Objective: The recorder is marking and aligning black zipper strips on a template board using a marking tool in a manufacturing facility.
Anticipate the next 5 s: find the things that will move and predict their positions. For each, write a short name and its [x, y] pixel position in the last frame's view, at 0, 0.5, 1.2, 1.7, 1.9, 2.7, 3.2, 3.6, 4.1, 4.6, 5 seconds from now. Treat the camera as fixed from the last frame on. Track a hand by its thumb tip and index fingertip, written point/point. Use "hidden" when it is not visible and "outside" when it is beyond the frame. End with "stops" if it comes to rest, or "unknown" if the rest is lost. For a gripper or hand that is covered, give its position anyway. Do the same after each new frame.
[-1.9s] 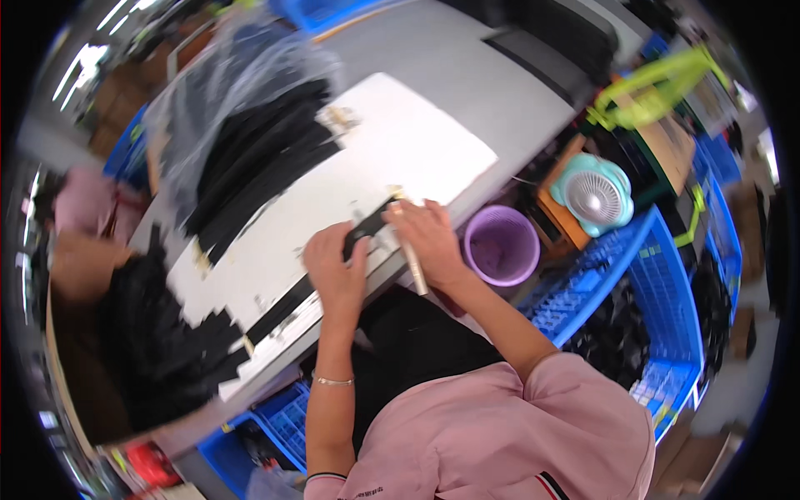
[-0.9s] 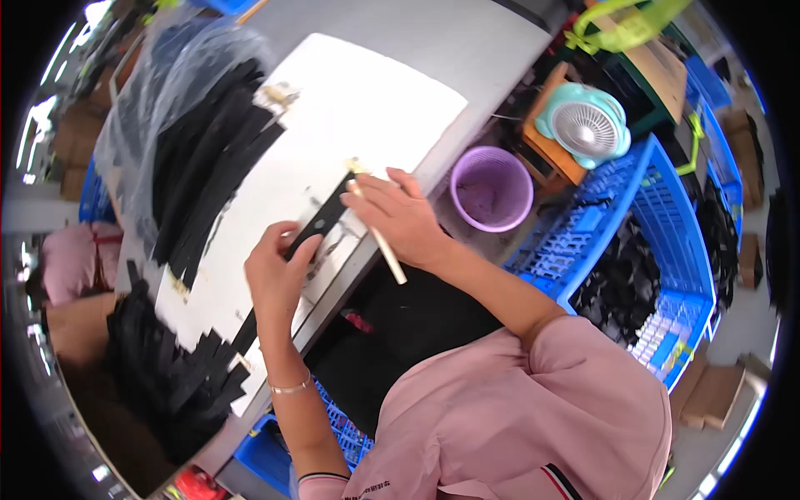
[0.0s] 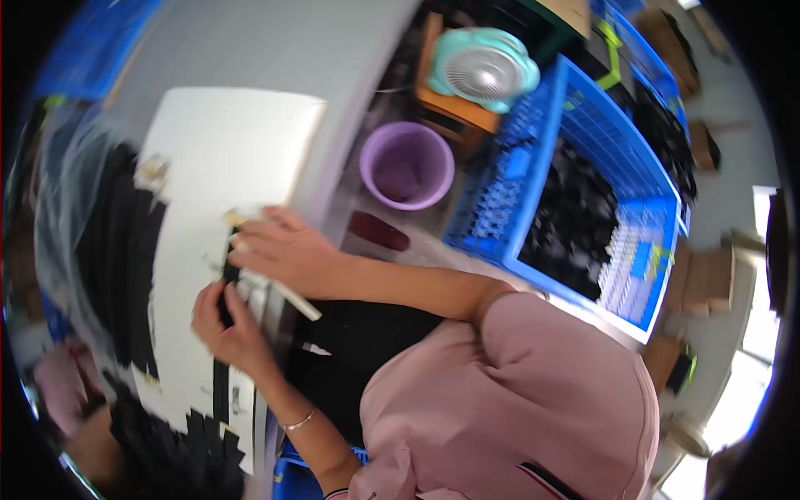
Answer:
white marking pencil: [278, 284] [253, 211] [249, 222] [249, 229] [255, 204] [256, 190] [257, 202] [295, 295] [316, 229] [232, 340] [217, 356]
black zipper strip: [222, 327] [199, 304] stops
black zipper strip: hidden hidden hidden hidden hidden hidden [216, 415] [232, 343] [243, 313] [236, 329] [236, 329]
left hand: [229, 290]/[219, 285] [246, 279]/[233, 278] [247, 278]/[234, 276] [247, 277]/[234, 276] [248, 286]/[229, 282] [235, 403]/[206, 385] [223, 371]/[212, 365] [270, 317]/[230, 310] [260, 379]/[222, 385] [260, 382]/[224, 392] [259, 381]/[224, 391]
right hand: [261, 268]/[239, 258] [230, 246]/[234, 249] [229, 254]/[239, 254] [233, 259]/[248, 255] [244, 239]/[257, 242] [237, 209]/[247, 222] [233, 224]/[228, 225] [277, 288]/[244, 277] [286, 221]/[260, 207] [218, 353]/[216, 345] [215, 377]/[219, 372]

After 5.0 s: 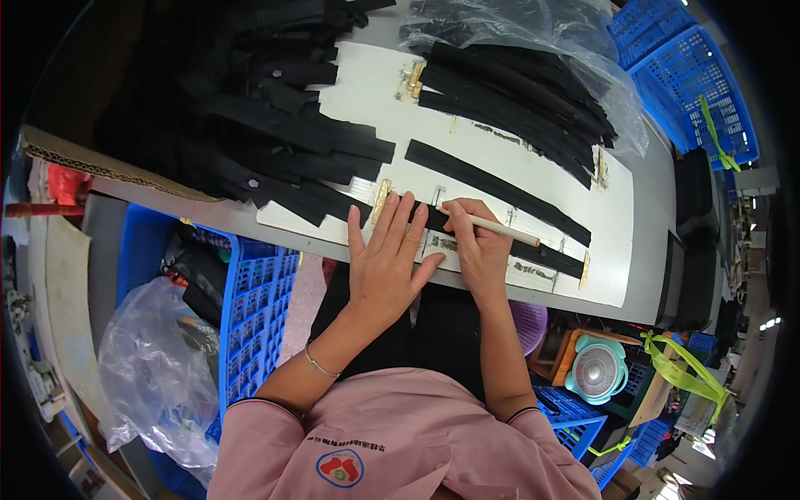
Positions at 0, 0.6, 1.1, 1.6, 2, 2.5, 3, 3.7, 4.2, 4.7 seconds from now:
white marking pencil: [489, 225] [486, 226] [551, 250] [545, 245] [543, 243] [540, 246] [595, 266] [586, 265] [566, 256] [577, 251]
black zipper strip: [505, 190] [505, 190] [505, 190] [505, 190] [505, 190] [505, 190] [505, 190] [505, 190] [505, 190] [534, 143]
black zipper strip: [490, 235] [490, 235] [490, 235] [490, 235] [490, 235] [490, 235] [490, 235] [490, 235] [475, 233] [516, 150]
left hand: [435, 258]/[420, 209] [434, 258]/[420, 210] [428, 257]/[419, 209] [429, 256]/[419, 209] [493, 248]/[497, 237] [490, 246]/[495, 238] [492, 245]/[497, 237] [536, 260]/[541, 252] [522, 254]/[536, 220] [555, 173]/[571, 129]
right hand: [451, 208]/[446, 208] [446, 216]/[439, 224] [512, 228]/[499, 233] [520, 225]/[511, 234] [519, 225]/[511, 235] [513, 233]/[508, 247] [580, 248]/[564, 253] [570, 246]/[556, 254] [552, 247]/[541, 254] [563, 239]/[549, 246]

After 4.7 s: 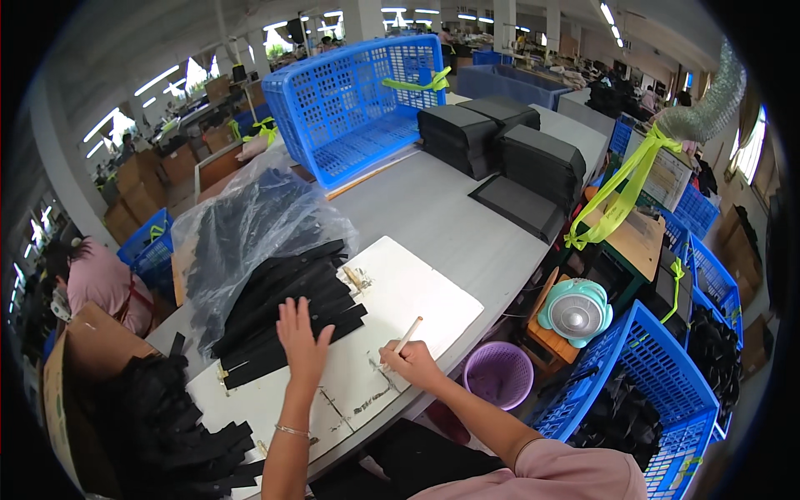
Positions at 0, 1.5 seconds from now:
white marking pencil: [404, 340] [419, 321]
left hand: [331, 330]/[304, 301] outside
right hand: [382, 352]/[384, 363] [394, 325]/[392, 338]

